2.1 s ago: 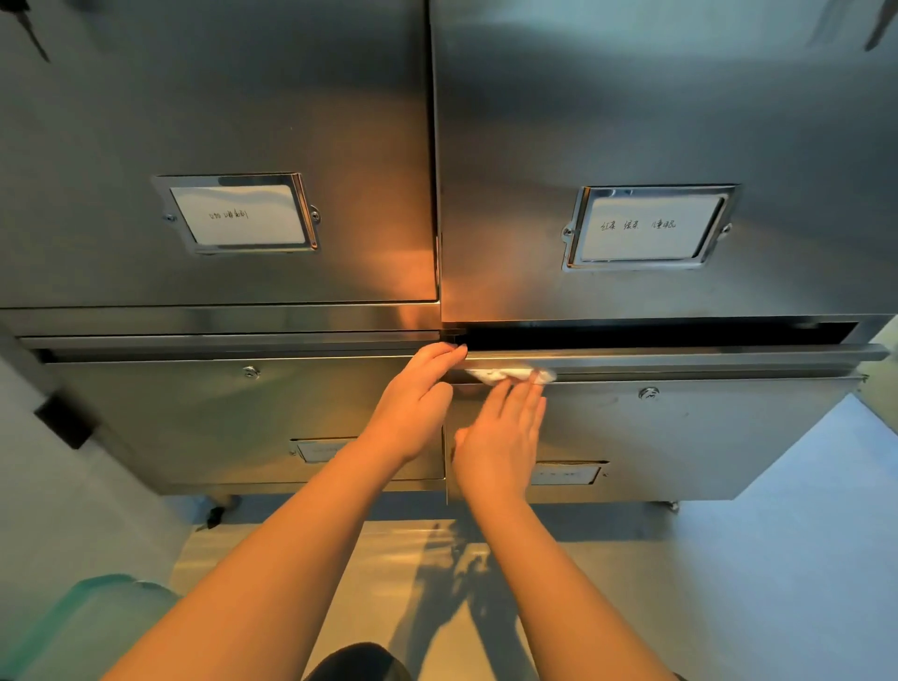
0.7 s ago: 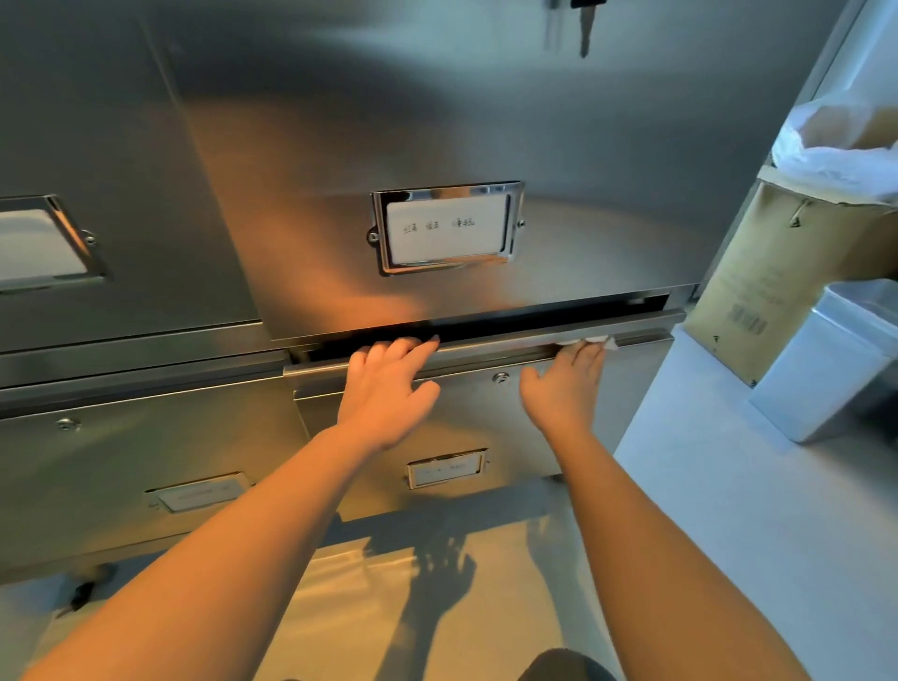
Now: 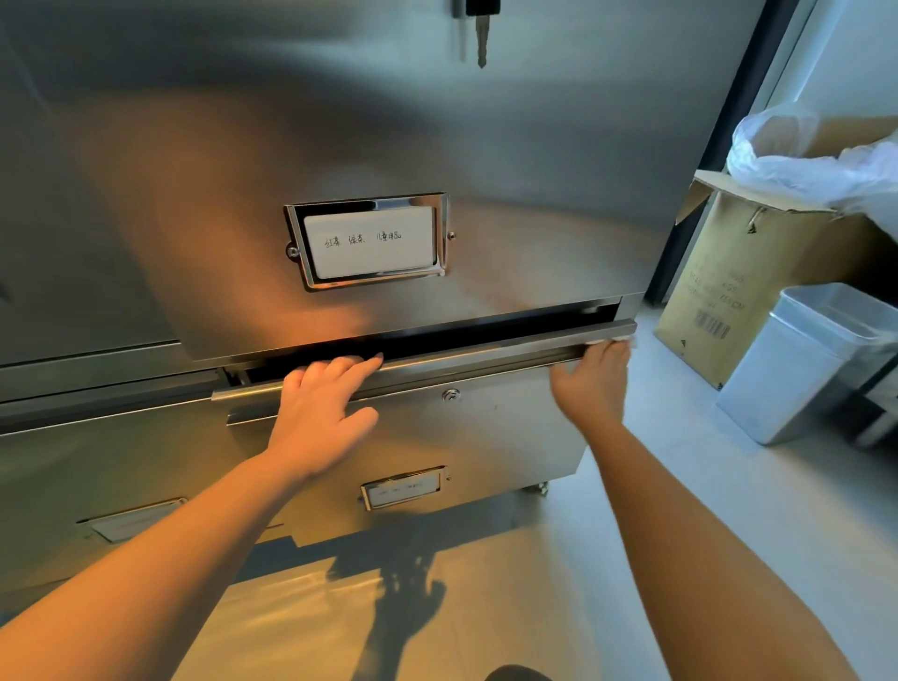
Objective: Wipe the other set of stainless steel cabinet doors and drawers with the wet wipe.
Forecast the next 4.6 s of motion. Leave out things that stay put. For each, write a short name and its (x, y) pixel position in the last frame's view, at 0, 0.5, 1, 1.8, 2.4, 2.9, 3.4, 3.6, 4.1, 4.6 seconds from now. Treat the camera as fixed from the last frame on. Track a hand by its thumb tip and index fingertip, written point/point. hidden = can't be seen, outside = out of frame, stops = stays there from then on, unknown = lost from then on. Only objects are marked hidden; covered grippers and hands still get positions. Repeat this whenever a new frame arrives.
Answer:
white wet wipe: (617, 343) (601, 348) (483, 371) (310, 406) (416, 388) (422, 390) (440, 386) (354, 400) (564, 359) (579, 357)
left hand: (366, 405)/(380, 354) (365, 407)/(381, 356) (368, 412)/(382, 357) (251, 432)/(272, 371) (253, 436)/(276, 373) (259, 434)/(276, 374) (261, 432)/(277, 376) (264, 432)/(278, 378) (268, 425)/(276, 376) (255, 440)/(276, 382)
right hand: (556, 366)/(604, 337) (536, 370)/(589, 342) (418, 406)/(477, 364) (288, 468)/(323, 396) (373, 441)/(419, 386) (375, 440)/(423, 386) (381, 416)/(439, 377) (312, 448)/(352, 389) (521, 382)/(561, 353) (520, 386)/(568, 353)

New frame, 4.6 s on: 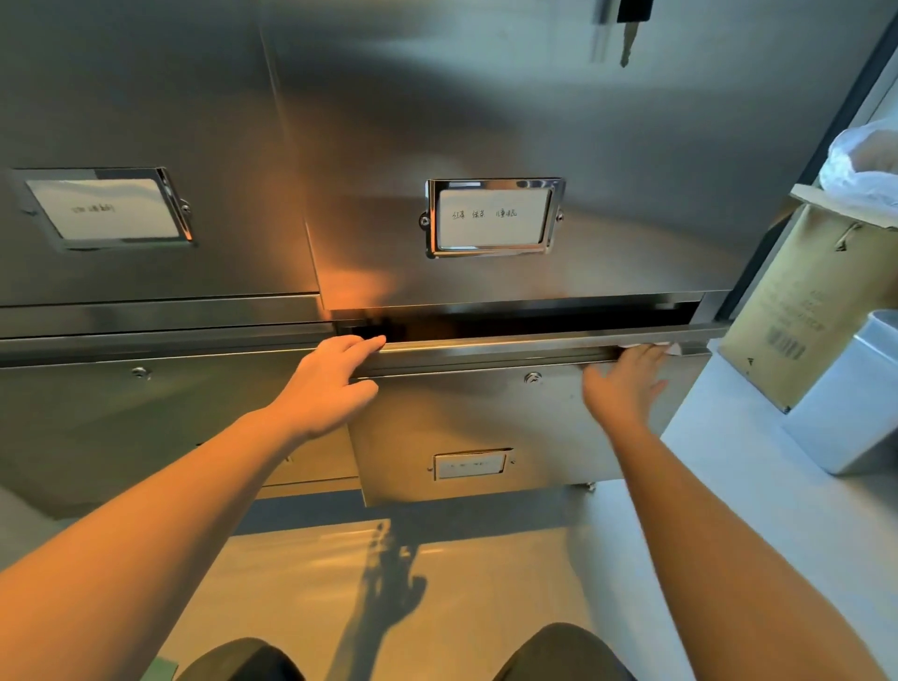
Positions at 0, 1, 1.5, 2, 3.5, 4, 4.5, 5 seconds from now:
white wet wipe: (657, 348) (305, 385) (279, 347) (201, 359) (199, 357) (228, 357) (242, 359) (201, 362)
left hand: (371, 381)/(384, 337) (296, 394)/(292, 360) (225, 363)/(236, 347) (132, 414)/(93, 352) (156, 410)/(100, 355) (138, 425)/(101, 353) (123, 425)/(99, 353) (127, 422)/(21, 392)
right hand: (595, 370)/(645, 344) (314, 453)/(310, 377) (279, 396)/(285, 331) (196, 407)/(194, 344) (166, 403)/(210, 341) (215, 407)/(232, 346) (268, 407)/(251, 354) (241, 389)/(201, 340)

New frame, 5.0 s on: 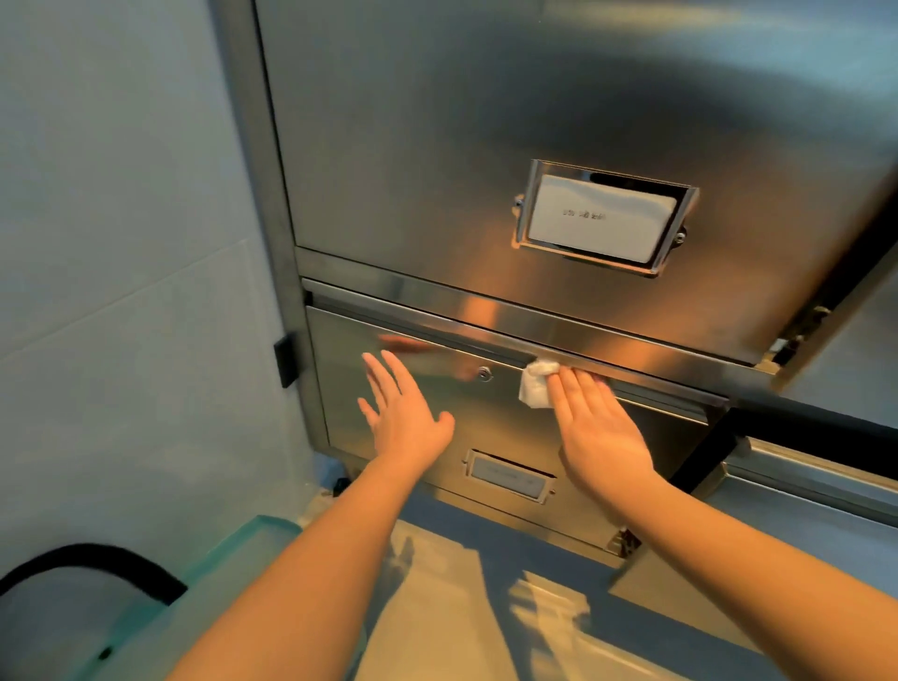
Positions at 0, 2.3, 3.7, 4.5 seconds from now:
white wet wipe: (540, 382) (449, 363) (632, 400) (695, 415)
left hand: (447, 412)/(382, 352) (442, 401)/(374, 349) (486, 364)/(387, 344) (485, 365)/(388, 342)
right hand: (568, 425)/(552, 361) (468, 410)/(456, 348) (562, 395)/(631, 388) (639, 400)/(702, 408)

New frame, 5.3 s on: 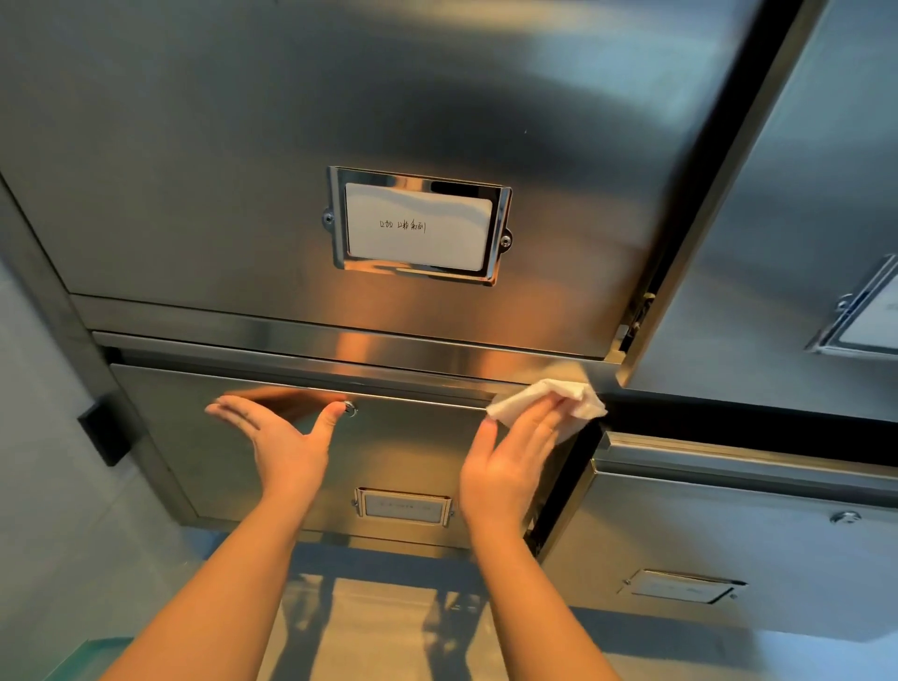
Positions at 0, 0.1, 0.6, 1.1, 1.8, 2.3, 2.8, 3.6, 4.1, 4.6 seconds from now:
white wet wipe: (549, 403) (528, 403) (450, 385) (337, 378) (176, 355) (264, 366) (430, 388) (500, 408) (501, 405) (674, 379)
left hand: (346, 400)/(232, 391) (346, 401)/(232, 393) (346, 401)/(227, 394) (343, 399)/(220, 399) (346, 394)/(218, 401) (345, 397)/(220, 401) (345, 401)/(223, 398) (343, 400)/(220, 398) (336, 432)/(256, 378) (427, 306)/(362, 219)
right hand: (488, 417)/(555, 394) (464, 405)/(531, 394) (405, 430)/(428, 370) (354, 433)/(322, 366) (212, 390)/(163, 361) (295, 407)/(245, 376) (460, 437)/(418, 398) (499, 476)/(479, 405) (496, 454)/(481, 428) (719, 297)/(685, 290)

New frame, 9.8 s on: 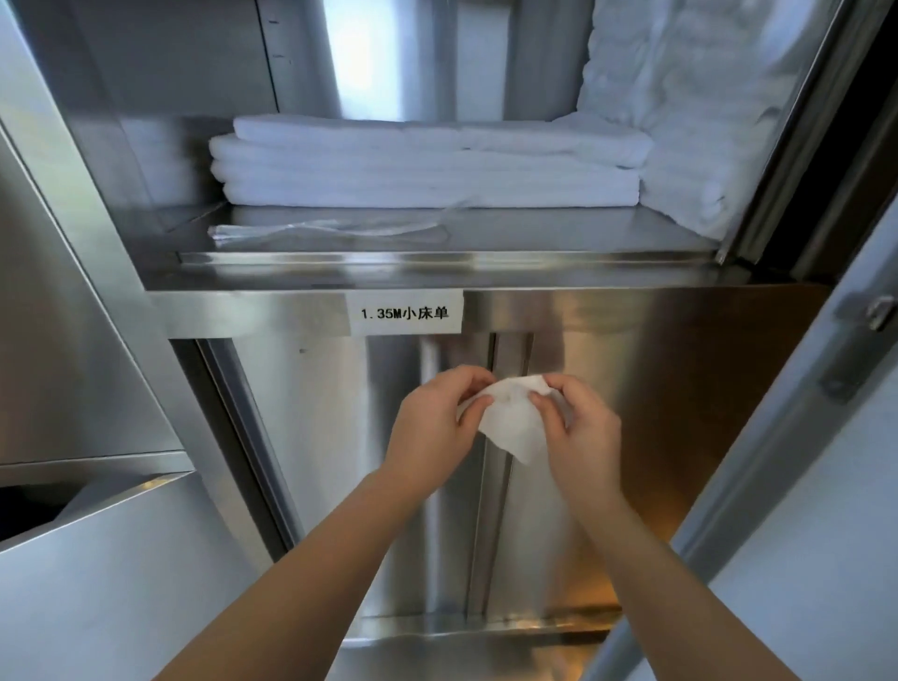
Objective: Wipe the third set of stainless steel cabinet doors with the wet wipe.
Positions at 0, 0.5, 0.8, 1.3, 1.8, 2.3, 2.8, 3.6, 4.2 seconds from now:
white wet wipe: (514, 414) (497, 386) (498, 374) (494, 366) (502, 370) (503, 382) (496, 395) (497, 364) (494, 400)
left hand: (487, 394)/(492, 379) (467, 392)/(463, 360) (461, 390)/(456, 345) stops
right hand: (538, 394)/(532, 383) (525, 355)/(529, 356) (515, 376)/(511, 356) (484, 380)/(506, 340) (480, 399)/(488, 357) (483, 400)/(510, 365) (475, 419)/(491, 382) (481, 387)/(496, 351) (479, 420)/(492, 391)

